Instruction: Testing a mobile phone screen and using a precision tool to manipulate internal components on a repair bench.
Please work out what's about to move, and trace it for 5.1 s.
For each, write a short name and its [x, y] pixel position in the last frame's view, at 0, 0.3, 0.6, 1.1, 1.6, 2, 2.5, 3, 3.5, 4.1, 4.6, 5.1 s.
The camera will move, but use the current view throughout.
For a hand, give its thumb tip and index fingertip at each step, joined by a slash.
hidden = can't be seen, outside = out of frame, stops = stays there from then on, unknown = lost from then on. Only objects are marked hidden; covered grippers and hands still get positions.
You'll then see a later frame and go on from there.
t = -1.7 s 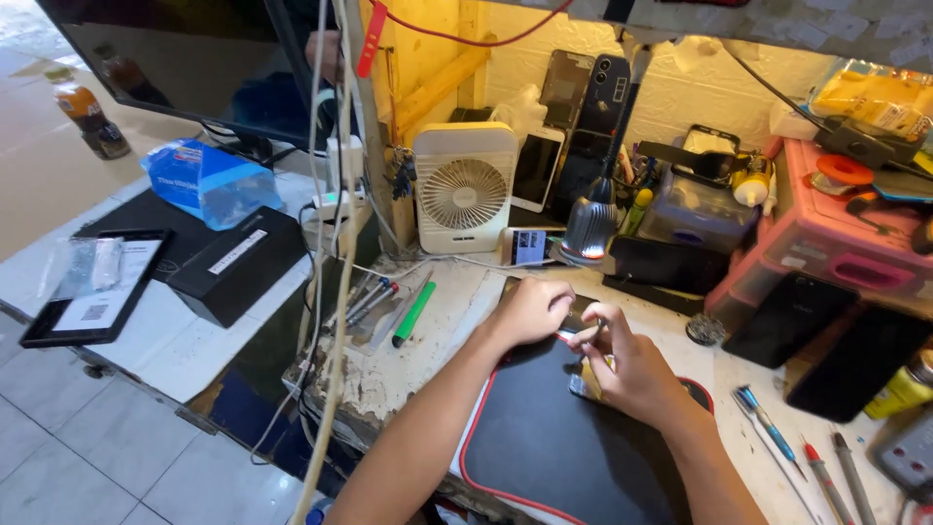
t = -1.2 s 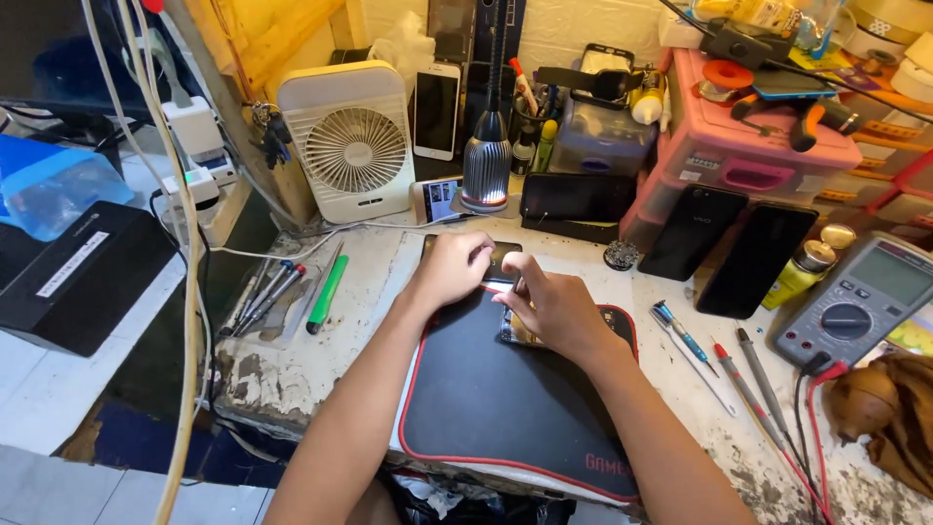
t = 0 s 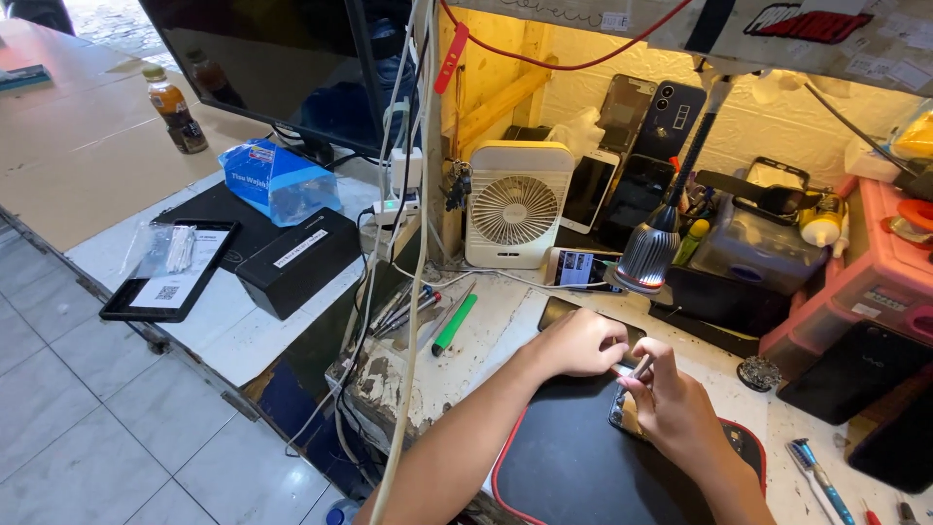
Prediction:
right hand: [625, 387]/[639, 357] [627, 383]/[637, 354] [637, 384]/[641, 354] [634, 398]/[636, 361] [634, 402]/[637, 363] [634, 401]/[634, 363] [626, 406]/[628, 365] [630, 390]/[634, 362] [629, 402]/[629, 367] [637, 393]/[639, 362] [627, 396]/[631, 364] [628, 396]/[630, 362]

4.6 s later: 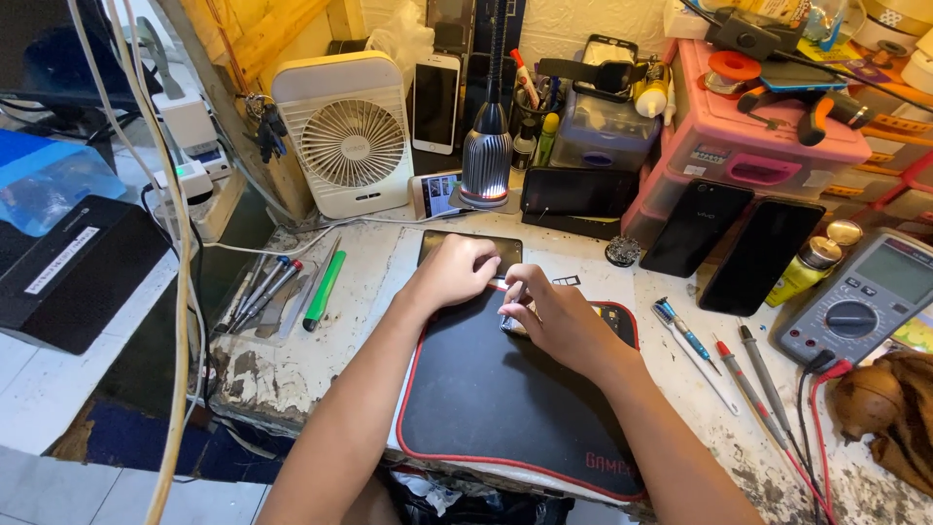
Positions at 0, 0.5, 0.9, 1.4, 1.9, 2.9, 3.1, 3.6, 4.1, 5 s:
silver precision screwdriver: [513, 293] [514, 294] [514, 294] [514, 294] [515, 294] [514, 298] [508, 294] [517, 293] [513, 294] [528, 280]
left hand: [493, 263]/[496, 267] [493, 262]/[495, 268] [493, 260]/[496, 267] [492, 260]/[494, 266] [492, 261]/[495, 266] [489, 263]/[484, 276] [501, 266]/[506, 266] [504, 276]/[515, 279] stops
right hand: [509, 312]/[505, 281] [510, 312]/[504, 279] [512, 312]/[506, 278] [511, 313]/[506, 280] [511, 312]/[505, 279] [498, 319]/[507, 285] [498, 308]/[507, 279] [512, 310]/[506, 277] [514, 307]/[506, 279] [518, 303]/[523, 269]

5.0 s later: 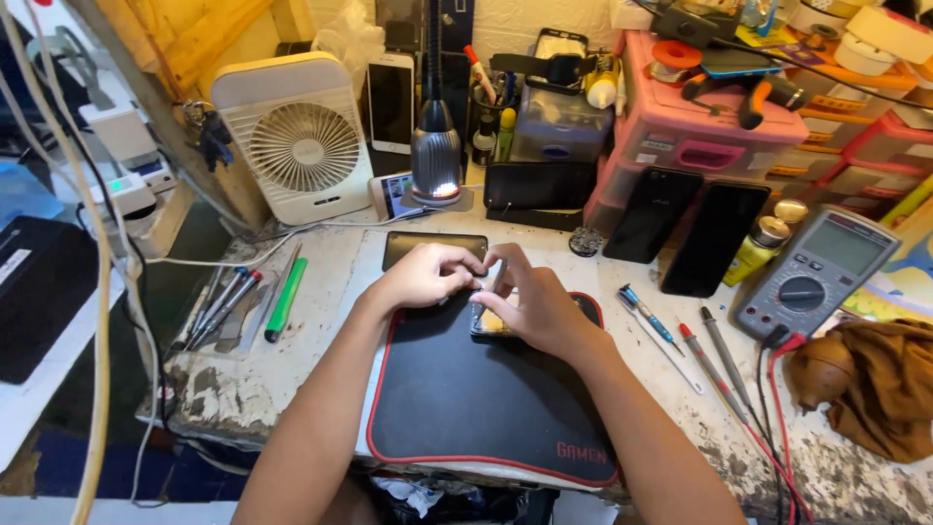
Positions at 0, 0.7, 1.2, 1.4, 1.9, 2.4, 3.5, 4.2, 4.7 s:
opened smartphone with exposed battery: [499, 316] [498, 321] [499, 320] [498, 320] [518, 319] [509, 316] [492, 323] [497, 324] [489, 314]
silver precision screwdriver: [490, 277] [490, 272] [490, 271] [489, 265] [516, 269] [499, 277] [483, 302] [487, 303] [495, 304]
left hand: [466, 278]/[482, 275] [466, 277]/[482, 277] [468, 280]/[483, 280] [466, 282]/[482, 280] [488, 332]/[493, 289] [479, 344]/[483, 286] [482, 343]/[474, 305] [477, 337]/[476, 302] [480, 314]/[482, 291]
right hand: [481, 300]/[483, 266] [492, 280]/[491, 252] [490, 281]/[486, 251] [485, 277]/[485, 244] [511, 279]/[513, 243] [498, 291]/[495, 259] [491, 318]/[472, 291] [491, 323]/[482, 296] [487, 327]/[470, 280]

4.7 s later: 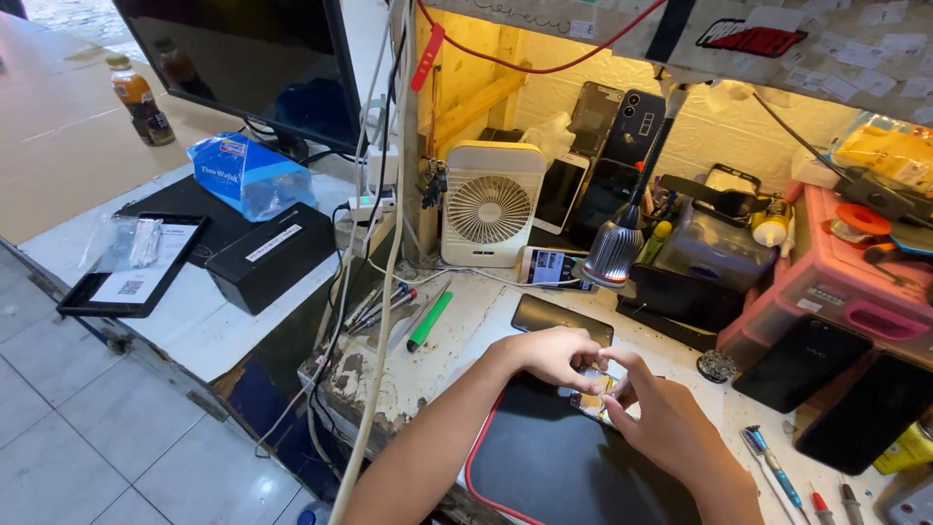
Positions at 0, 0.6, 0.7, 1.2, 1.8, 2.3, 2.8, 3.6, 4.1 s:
opened smartphone with exposed battery: [604, 397] [607, 400] [605, 399] [602, 403] [621, 406] [623, 410] [623, 410] [623, 410] [632, 401]
silver precision screwdriver: [618, 388] [618, 387] [619, 386] [622, 388] [650, 368] [651, 358] [678, 354] [635, 342] [621, 340]
left hand: [599, 392]/[601, 372] [599, 389]/[603, 371] [600, 389]/[601, 370] [602, 388]/[603, 371] [596, 373]/[610, 369] [615, 364]/[618, 363] [611, 325]/[582, 345] [606, 338]/[609, 322] [589, 359]/[598, 343]
right hand: [603, 406]/[599, 357] [607, 405]/[615, 383] [608, 404]/[618, 384] [604, 403]/[625, 384] [638, 370]/[657, 358] [639, 363]/[667, 346] [667, 337]/[698, 353] [629, 389]/[673, 314] [655, 420]/[643, 382]

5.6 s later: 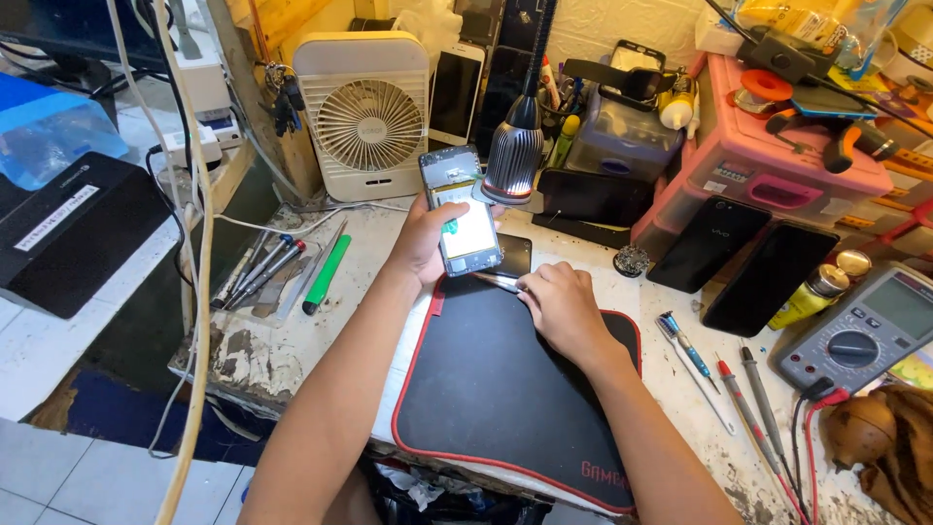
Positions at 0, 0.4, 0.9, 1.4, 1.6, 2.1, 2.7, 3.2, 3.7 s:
opened smartphone with exposed battery: [461, 211] [490, 249] [500, 263] [510, 253] [514, 252] [519, 244] stops
silver precision screwdriver: [503, 283] [573, 245] [558, 262] [554, 261] [557, 260] [567, 267] [569, 267] [570, 267] [568, 259]
left hand: [485, 204]/[476, 179] [518, 241]/[519, 219] [538, 245]/[527, 233] [526, 242]/[518, 257] [526, 241]/[516, 261] [524, 246]/[514, 254] [520, 246]/[522, 236] [524, 255]/[535, 216] [525, 249]/[536, 214]
right hand: [523, 297]/[522, 289] [577, 256]/[582, 253] [550, 263]/[555, 255] [552, 262]/[556, 260] [552, 263]/[557, 263] [564, 268]/[574, 268] [575, 260]/[559, 286] [553, 271]/[578, 251] [582, 249]/[567, 276]

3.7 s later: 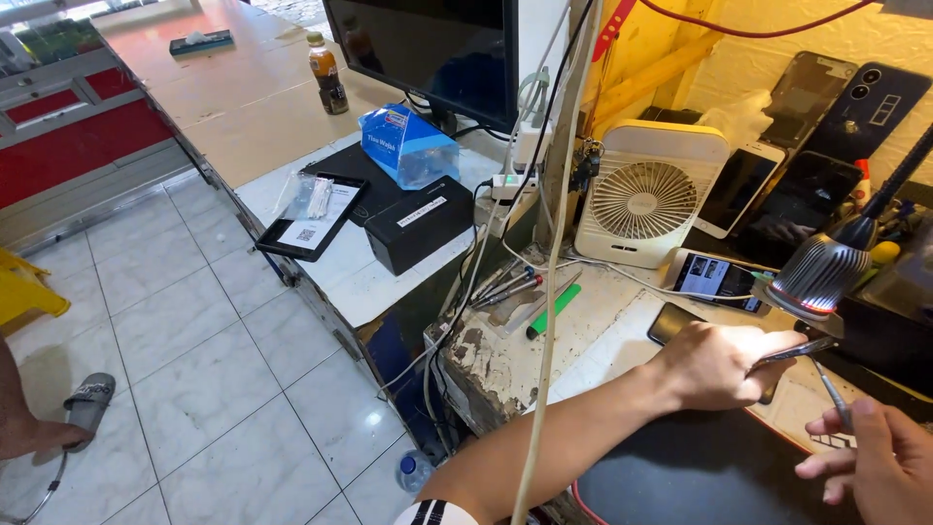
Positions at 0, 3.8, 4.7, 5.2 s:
opened smartphone with exposed battery: [784, 354] [783, 336] [781, 378] [778, 379]
silver precision screwdriver: [837, 400] [893, 404] [837, 403] [832, 406]
left hand: [780, 366]/[809, 333] [774, 353]/[791, 341] [795, 391]/[807, 377] [792, 391]/[799, 380]
right hand: [865, 396]/[828, 418] [891, 411]/[889, 412] [831, 400]/[827, 405] [834, 405]/[828, 407]

